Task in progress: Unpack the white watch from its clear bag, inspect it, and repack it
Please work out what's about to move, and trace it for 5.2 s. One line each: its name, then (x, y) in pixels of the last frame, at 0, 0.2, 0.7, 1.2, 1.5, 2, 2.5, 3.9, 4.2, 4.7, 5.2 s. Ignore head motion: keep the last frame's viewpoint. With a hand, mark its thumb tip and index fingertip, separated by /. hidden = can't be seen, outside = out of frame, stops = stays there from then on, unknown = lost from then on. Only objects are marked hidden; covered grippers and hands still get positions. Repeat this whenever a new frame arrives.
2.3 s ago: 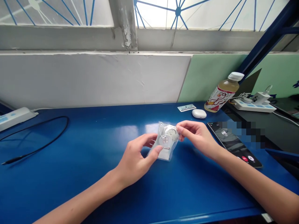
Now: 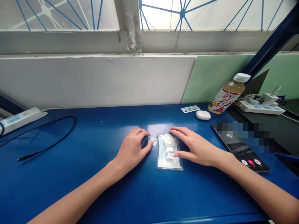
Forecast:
clear plastic bag with card insert and round tag: (169, 152) (169, 154) (169, 153) (169, 153) (169, 153) (170, 153) (169, 151) (168, 152) (167, 151) (164, 148) (163, 147)
left hand: (152, 142)/(151, 139) (153, 144)/(154, 137) (153, 145)/(153, 141) (156, 148)/(151, 144) (156, 144)/(152, 140) (166, 169)/(161, 133) (165, 171)/(161, 134) (165, 171)/(162, 134) (164, 169)/(162, 134) (156, 147)/(157, 133) (157, 160)/(158, 135)
right hand: (174, 155)/(168, 132) (174, 165)/(167, 133) (174, 164)/(168, 134) (174, 163)/(166, 136) (175, 164)/(169, 133) (179, 172)/(171, 131) (180, 171)/(172, 133) (180, 172)/(169, 132) (180, 170)/(170, 132) (177, 154)/(170, 135) (177, 158)/(171, 134)

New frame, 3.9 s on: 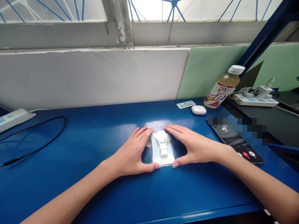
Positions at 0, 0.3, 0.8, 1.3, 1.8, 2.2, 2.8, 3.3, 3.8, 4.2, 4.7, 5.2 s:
clear plastic bag with card insert and round tag: (163, 148) (161, 147) (158, 144) (158, 144) (158, 144) (157, 143) (158, 143) (158, 143) (158, 143) (158, 143) (158, 137) (160, 142)
left hand: (159, 168)/(156, 131) (158, 166)/(156, 130) (149, 145)/(151, 129) (151, 157)/(153, 132) (150, 155)/(152, 131) unknown
right hand: (174, 168)/(163, 128) (174, 166)/(164, 128) (171, 150)/(164, 131) (171, 155)/(165, 130) (170, 154)/(164, 129) (170, 154)/(164, 128) (171, 152)/(166, 127) (172, 155)/(165, 128) (173, 157)/(165, 128) (173, 157)/(164, 129) (172, 141)/(164, 135) (170, 137)/(168, 132)

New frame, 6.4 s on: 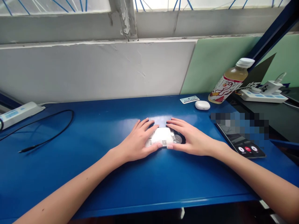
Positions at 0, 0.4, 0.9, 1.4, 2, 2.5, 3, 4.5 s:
white wristwatch: hidden hidden hidden hidden (174, 130) (176, 132) (186, 111) (156, 111)
clear plastic bag with card insert and round tag: (161, 138) (162, 138) (162, 138) (158, 136) (157, 133) (157, 134) (156, 133) (142, 131)
left hand: (161, 145)/(159, 126) (161, 146)/(159, 127) (160, 145)/(160, 127) (161, 147)/(157, 128) (159, 142)/(156, 128) (161, 145)/(157, 127) (159, 141)/(155, 128) (164, 131)/(175, 140)
right hand: (168, 148)/(165, 125) (171, 136)/(163, 126) (177, 133)/(163, 127) (173, 138)/(166, 130) (179, 132)/(176, 129) (171, 138)/(168, 130) (189, 115)/(182, 109) (152, 100)/(135, 104)

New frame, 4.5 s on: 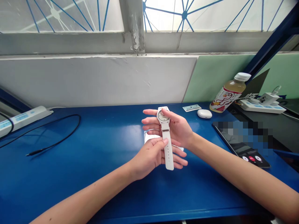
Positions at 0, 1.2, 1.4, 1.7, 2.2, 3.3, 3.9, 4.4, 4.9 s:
white wristwatch: (164, 118) (165, 114) (165, 115) (174, 104) (171, 105) (166, 128) (167, 125) (159, 129) (179, 132)
clear plastic bag with card insert and round tag: (150, 138) (150, 138) (150, 138) (150, 138) (150, 138) (150, 138) (150, 138) (150, 138) (163, 141)
left hand: (172, 138)/(182, 146) (171, 134)/(181, 144) (170, 134)/(181, 143) (172, 139)/(184, 138) (147, 117)/(162, 122) (178, 146)/(182, 145) (172, 134)/(178, 140) (156, 135)/(161, 123) (167, 151)/(166, 132)
right hand: (160, 109)/(145, 112) (157, 116)/(150, 112) (159, 118)/(152, 112) (169, 100)/(166, 101) (177, 88)/(173, 100) (163, 105)/(147, 116) (167, 100)/(149, 113) (168, 132)/(159, 129) (188, 136)/(180, 132)

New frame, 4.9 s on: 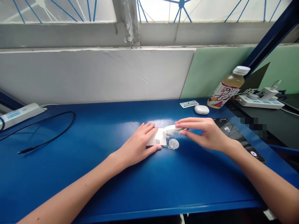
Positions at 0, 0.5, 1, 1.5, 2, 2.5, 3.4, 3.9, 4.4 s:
right hand: (183, 132)/(175, 128) (186, 138)/(179, 131) (175, 141)/(168, 136) (180, 134)/(176, 131) (175, 144)/(163, 127) (181, 132)/(173, 130) (181, 137)/(170, 134) (174, 143)/(165, 135) (172, 147)/(164, 139)

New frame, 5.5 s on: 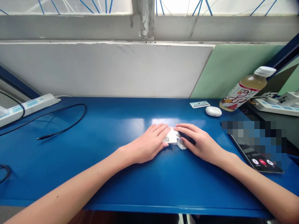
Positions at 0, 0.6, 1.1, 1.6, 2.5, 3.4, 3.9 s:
white wristwatch: hidden (167, 117) (167, 128) (164, 129) stops
clear plastic bag with card insert and round tag: (171, 136) (163, 123) (167, 134) (164, 136) stops
left hand: (168, 144)/(173, 130) (163, 133)/(160, 113) (164, 149)/(165, 129) (162, 154)/(164, 122) (161, 154)/(157, 120) (159, 151)/(159, 119) (154, 131)/(153, 119)
right hand: (183, 138)/(174, 129) (173, 112)/(174, 113) (173, 122)/(171, 120) (174, 149)/(169, 121) stops

